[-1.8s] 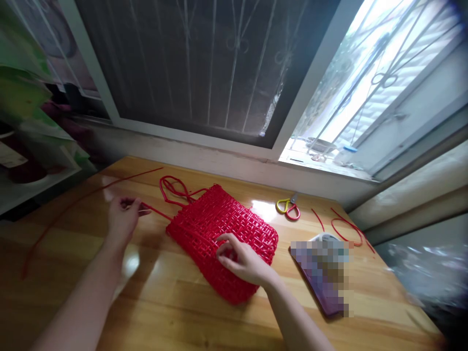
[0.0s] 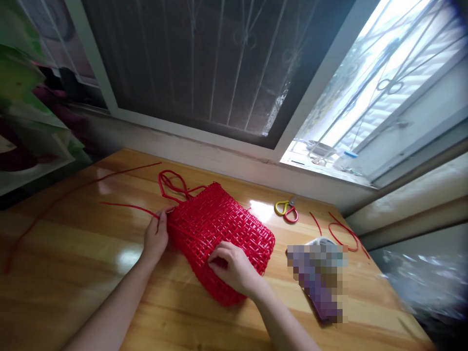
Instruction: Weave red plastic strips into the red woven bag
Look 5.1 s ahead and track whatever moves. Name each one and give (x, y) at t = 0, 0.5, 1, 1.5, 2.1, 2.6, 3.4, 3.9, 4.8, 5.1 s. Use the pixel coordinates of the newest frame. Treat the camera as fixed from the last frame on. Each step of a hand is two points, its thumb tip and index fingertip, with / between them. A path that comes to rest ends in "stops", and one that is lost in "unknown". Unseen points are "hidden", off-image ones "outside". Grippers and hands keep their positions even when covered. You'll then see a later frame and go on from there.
red plastic weaving strip: (156, 215) (165, 221) (168, 215) (204, 250) (225, 256) (223, 280) (229, 255) (229, 249) (238, 260) (231, 264)
left hand: (166, 213)/(173, 208) (152, 213)/(161, 213) (160, 214)/(162, 214) (201, 242)/(202, 247) (230, 278)/(228, 288) (195, 244)/(201, 239) (197, 248)/(200, 243) stops
right hand: (216, 263)/(208, 261) (216, 259)/(209, 256) (215, 260)/(209, 258) (222, 246)/(218, 232) (215, 228)/(209, 215) (212, 241)/(206, 242) (210, 239)/(207, 242) (211, 237)/(207, 240) (211, 240)/(208, 246) (209, 241)/(208, 246)

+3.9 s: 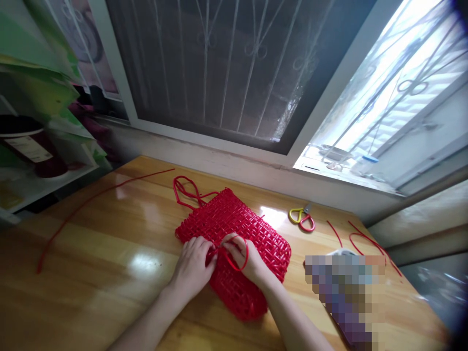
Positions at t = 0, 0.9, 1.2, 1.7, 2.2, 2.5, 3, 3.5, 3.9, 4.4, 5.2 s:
red plastic weaving strip: (244, 258) (255, 271) (247, 274) (236, 283) (237, 281) (243, 275) (245, 270) (244, 272) (242, 274) (222, 263) (173, 208)
left hand: (212, 255)/(215, 252) (208, 256)/(212, 254) (209, 254)/(212, 251) (208, 253)/(214, 248) (210, 258)/(215, 251) (210, 256)/(213, 251) (208, 256)/(213, 252) (210, 256)/(214, 251) (211, 243)/(211, 248) (179, 218)/(178, 221) (144, 186)/(145, 186)
right hand: (226, 245)/(222, 247) (226, 248)/(223, 254) (224, 249)/(223, 254) (225, 261)/(218, 264) (223, 263)/(220, 265) (223, 263)/(220, 265) (220, 260)/(219, 262) (221, 261)/(219, 263) (219, 257)/(213, 256) (227, 261)/(220, 246) (222, 259)/(214, 256)

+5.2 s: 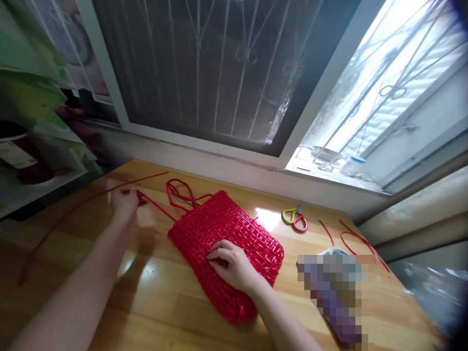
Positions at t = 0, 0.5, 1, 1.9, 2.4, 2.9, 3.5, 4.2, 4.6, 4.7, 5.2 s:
red plastic weaving strip: (165, 213) (172, 214) (176, 217) (177, 222) (177, 223) (179, 224) (177, 236) (239, 288) (242, 274) (244, 270) (259, 231)
left hand: (136, 191)/(137, 191) (159, 196)/(158, 193) (179, 222)/(181, 211) (191, 231)/(192, 234) (193, 232)/(192, 236) (191, 228)/(190, 239) (182, 235)/(179, 236) (246, 278)/(245, 298) (220, 259)/(220, 252) (188, 235)/(186, 230) (190, 228)/(192, 227)
right hand: (215, 263)/(207, 260) (222, 253)/(212, 245) (224, 257)/(212, 252) (218, 276)/(216, 265) (212, 279)/(217, 268) (212, 282)/(219, 266) (240, 253)/(239, 249) (222, 255)/(209, 241) (226, 246)/(217, 239) (230, 242)/(223, 236) (255, 205)/(253, 203)

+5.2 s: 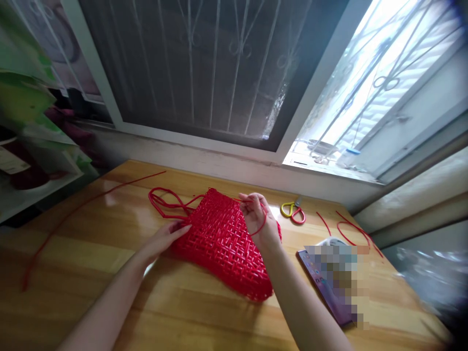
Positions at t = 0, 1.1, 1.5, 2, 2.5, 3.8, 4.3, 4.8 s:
red plastic weaving strip: (260, 225) (218, 205) (213, 258) (225, 264) (220, 264) (233, 265) (228, 268) (227, 262)
left hand: (192, 226)/(194, 225) (184, 240)/(183, 234) (210, 266)/(213, 264) (214, 269)/(214, 263) (212, 270)/(213, 263) (218, 267)/(212, 265) (217, 267)/(212, 265) (211, 266)/(212, 265)
right hand: (255, 200)/(253, 199) (241, 211)/(233, 188) (218, 263)/(209, 234) (231, 264)/(239, 273) (222, 263)/(237, 283) (242, 267)/(246, 279) (238, 268)/(238, 278) (238, 263)/(241, 278)

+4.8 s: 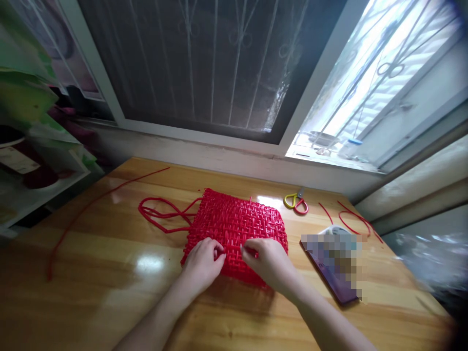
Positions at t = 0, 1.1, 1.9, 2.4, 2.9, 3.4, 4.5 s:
red plastic weaving strip: (236, 251) (235, 253) (237, 253) (231, 255) (230, 252) (228, 252) (201, 242)
left hand: (221, 255)/(222, 254) (221, 255)/(222, 254) (220, 257)/(221, 254) (218, 257)/(217, 254) (218, 254)/(215, 255) (216, 256)/(215, 258) (198, 239)/(194, 244)
right hand: (247, 251)/(250, 264) (248, 254)/(251, 266) (251, 255)/(254, 267) (241, 251)/(246, 263) (240, 247)/(245, 260) (241, 251)/(248, 261) (220, 255)/(210, 236)

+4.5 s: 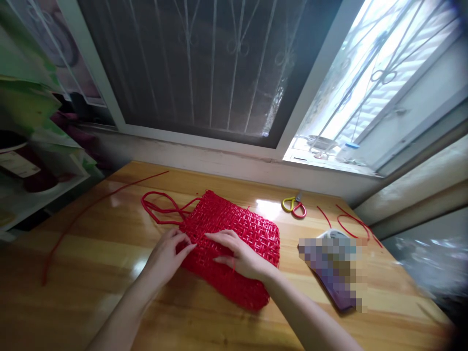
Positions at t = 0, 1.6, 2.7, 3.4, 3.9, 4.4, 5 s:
red woven bag: (230, 246) (227, 245) (238, 219) (238, 217) stops
red plastic weaving strip: (197, 246) (158, 231) (180, 238) (247, 250) (250, 239) (241, 242) (247, 240)
left hand: (194, 243)/(191, 248) (170, 225)/(167, 227) (178, 233)/(176, 233) (239, 247)/(244, 253) (209, 235)/(211, 240) (215, 232)/(212, 227) (230, 236)/(229, 228)
right hand: (215, 259)/(205, 239) (220, 288)/(208, 253) (238, 248)/(232, 233) unknown

